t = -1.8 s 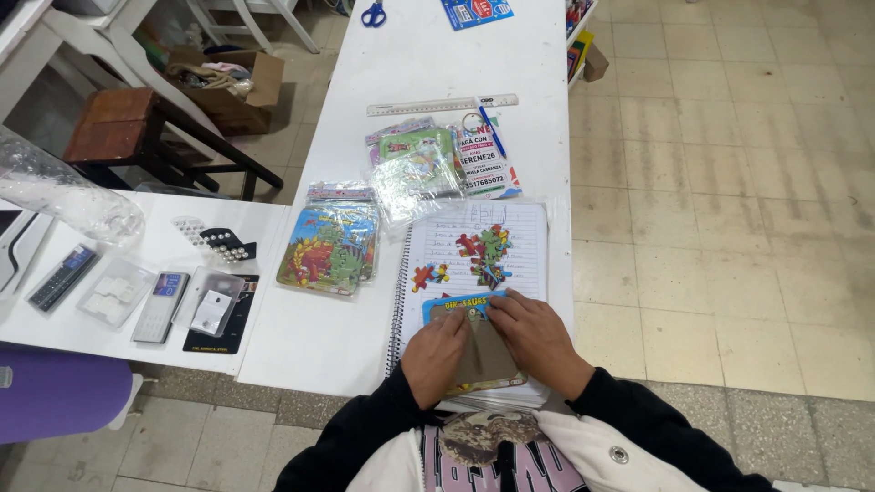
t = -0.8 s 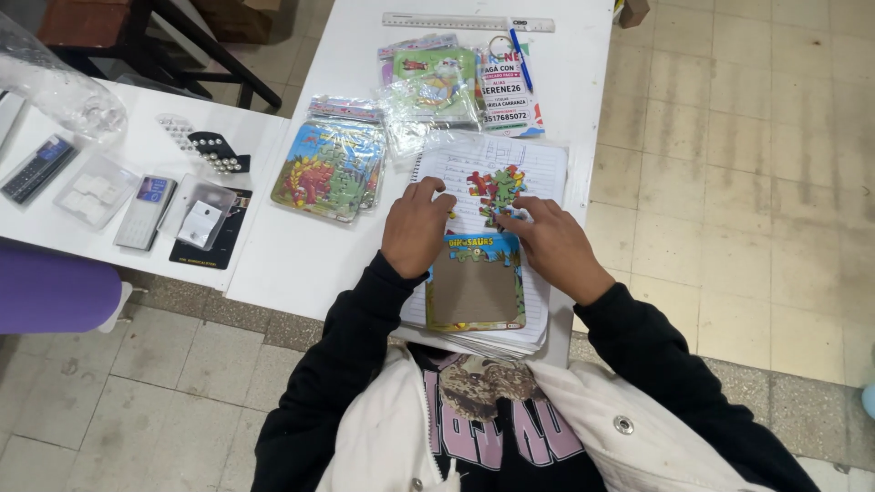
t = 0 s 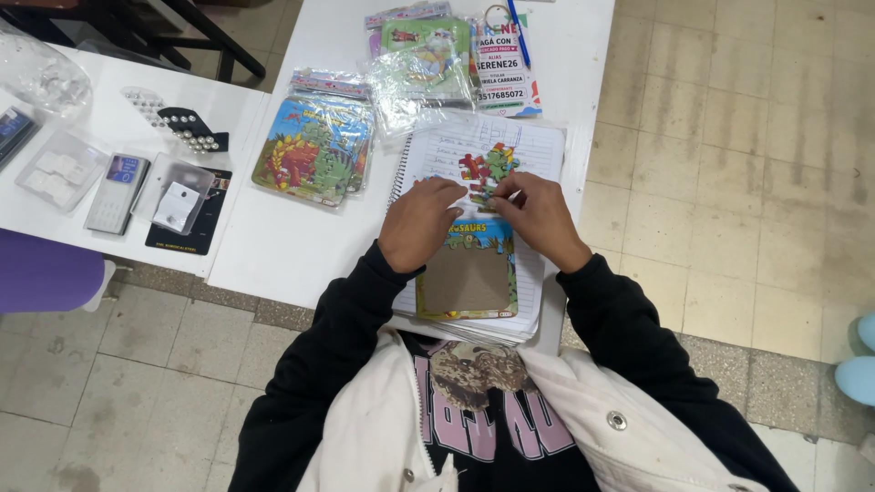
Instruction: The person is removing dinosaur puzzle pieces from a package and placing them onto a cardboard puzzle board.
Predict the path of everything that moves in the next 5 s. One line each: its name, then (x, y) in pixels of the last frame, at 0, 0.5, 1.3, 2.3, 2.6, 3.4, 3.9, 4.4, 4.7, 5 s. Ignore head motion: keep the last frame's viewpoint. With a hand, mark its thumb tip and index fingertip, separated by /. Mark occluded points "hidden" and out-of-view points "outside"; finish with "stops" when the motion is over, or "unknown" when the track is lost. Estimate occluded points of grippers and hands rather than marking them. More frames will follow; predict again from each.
dinosaur puzzle board: (465, 271) (465, 271) (465, 271) (465, 271) (465, 271) (465, 271) (470, 271) (464, 290) stops
green puzzle piece: hidden (481, 252) hidden (477, 222) (472, 234) (489, 259) (504, 288) (501, 293) (500, 294) (501, 281)
blue patterned puzzle piece: (488, 201) (491, 247) (522, 179) (511, 192) (518, 198) stops
left hand: (456, 215)/(462, 192) (469, 250)/(480, 252) (455, 196)/(458, 187) (466, 224)/(467, 213) (467, 245)/(476, 217) (480, 263)/(480, 251) (490, 289)/(486, 285) (486, 292)/(481, 291) (483, 291)/(481, 290) (489, 286)/(490, 276)
right hand: (494, 202)/(500, 196) (500, 258)/(493, 238) (528, 175)/(524, 164) (511, 210)/(504, 184) (515, 229)/(507, 212) (508, 263)/(495, 250) (522, 314)/(510, 281) (519, 311)/(512, 293) (519, 311)/(512, 297) (508, 287)/(502, 267)

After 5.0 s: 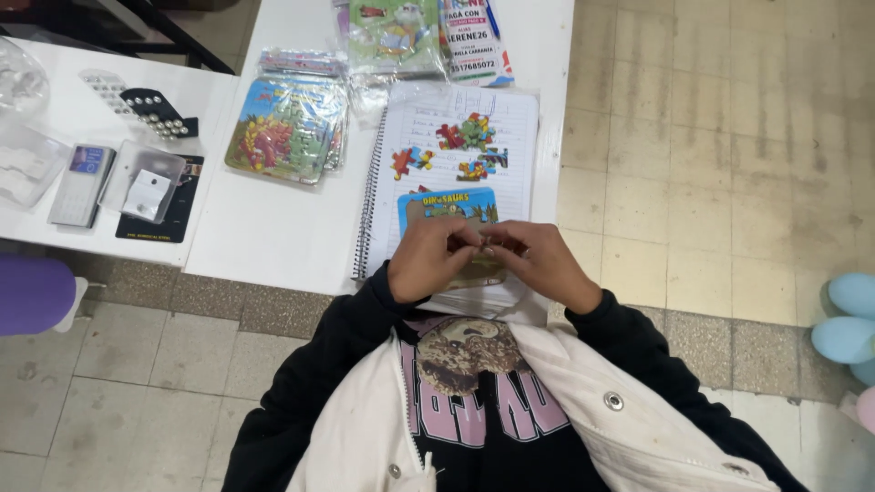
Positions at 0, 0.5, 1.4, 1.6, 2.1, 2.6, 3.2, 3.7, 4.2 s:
dinosaur puzzle board: (450, 232) (450, 232) (450, 232) (450, 232) (450, 232) (450, 232) (451, 265) (463, 247) (463, 248)
green puzzle piece: (484, 245) (485, 137) hidden hidden hidden hidden hidden hidden hidden
red-brown puzzle piece: hidden hidden hidden hidden (429, 202) (426, 205) (428, 207) (438, 169) (442, 176)
left hand: (472, 250)/(472, 240) (386, 166)/(385, 152) (409, 180)/(411, 160) (402, 195)/(410, 185) (424, 206)/(423, 193) (426, 214)/(420, 197) (425, 203)/(416, 194) (421, 168)/(429, 150) (421, 183)/(415, 160)
right hand: (491, 251)/(483, 232) (491, 144)/(486, 128) (468, 180)/(472, 159) (464, 177)/(468, 161) (460, 233)/(458, 212) (451, 244)/(445, 227) (455, 252)/(444, 239) (469, 221)/(461, 195) (477, 200)/(468, 181)

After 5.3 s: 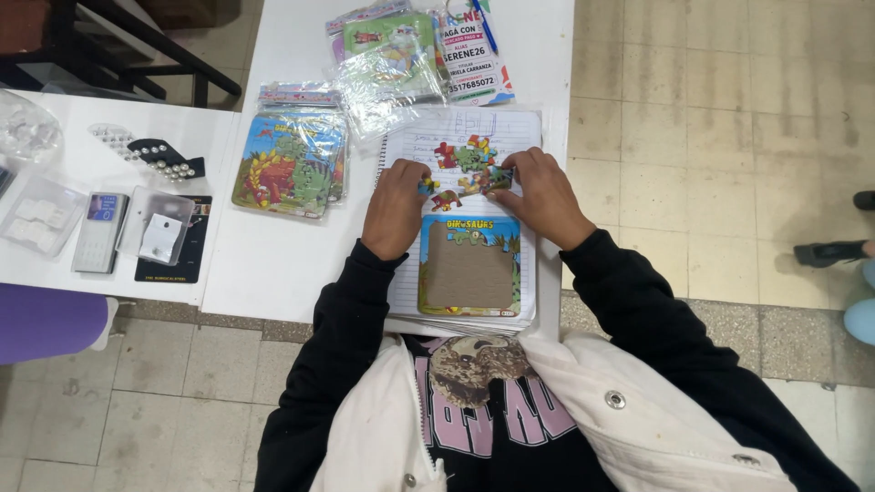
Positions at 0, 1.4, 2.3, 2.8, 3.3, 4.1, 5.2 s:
green dinosaur puzzle piece: (469, 159) (469, 159) (468, 163) (459, 166) (463, 155) (439, 215) (431, 238)
red and yellow puzzle piece: (479, 144) (484, 162) hidden hidden hidden hidden (506, 174)
left hand: (419, 198)/(425, 176) (461, 197)/(453, 171) (442, 196)/(446, 170) (433, 195)/(446, 181) (443, 185)/(441, 156) (422, 230)/(424, 218) (420, 260)/(414, 248)
right hand: (494, 197)/(509, 170) (480, 184)/(496, 157) (486, 176)/(495, 159) (468, 177)/(481, 153) (482, 153)/(468, 128) (461, 211)/(448, 202) (438, 235)/(426, 225)

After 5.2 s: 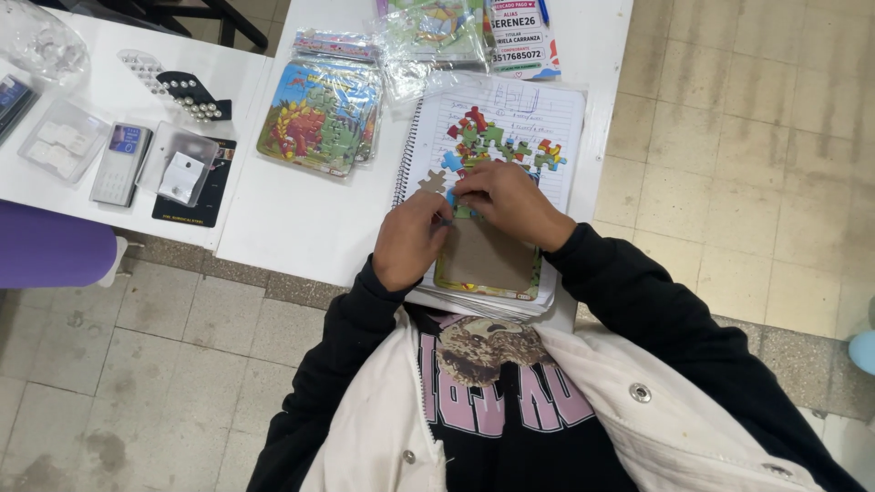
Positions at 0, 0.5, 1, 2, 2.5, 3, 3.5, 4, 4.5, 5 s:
green dinosaur puzzle piece: (462, 206) (467, 213) (456, 144) hidden hidden hidden hidden hidden hidden hidden
left hand: (446, 228)/(443, 215) (450, 220)/(454, 205) (448, 158)/(451, 136) (477, 182)/(485, 155) (462, 174)/(478, 155) (457, 172)/(476, 154) stops
right hand: (468, 204)/(457, 192) (468, 204)/(460, 195) (552, 153)/(550, 137) (510, 163)/(515, 153) stops

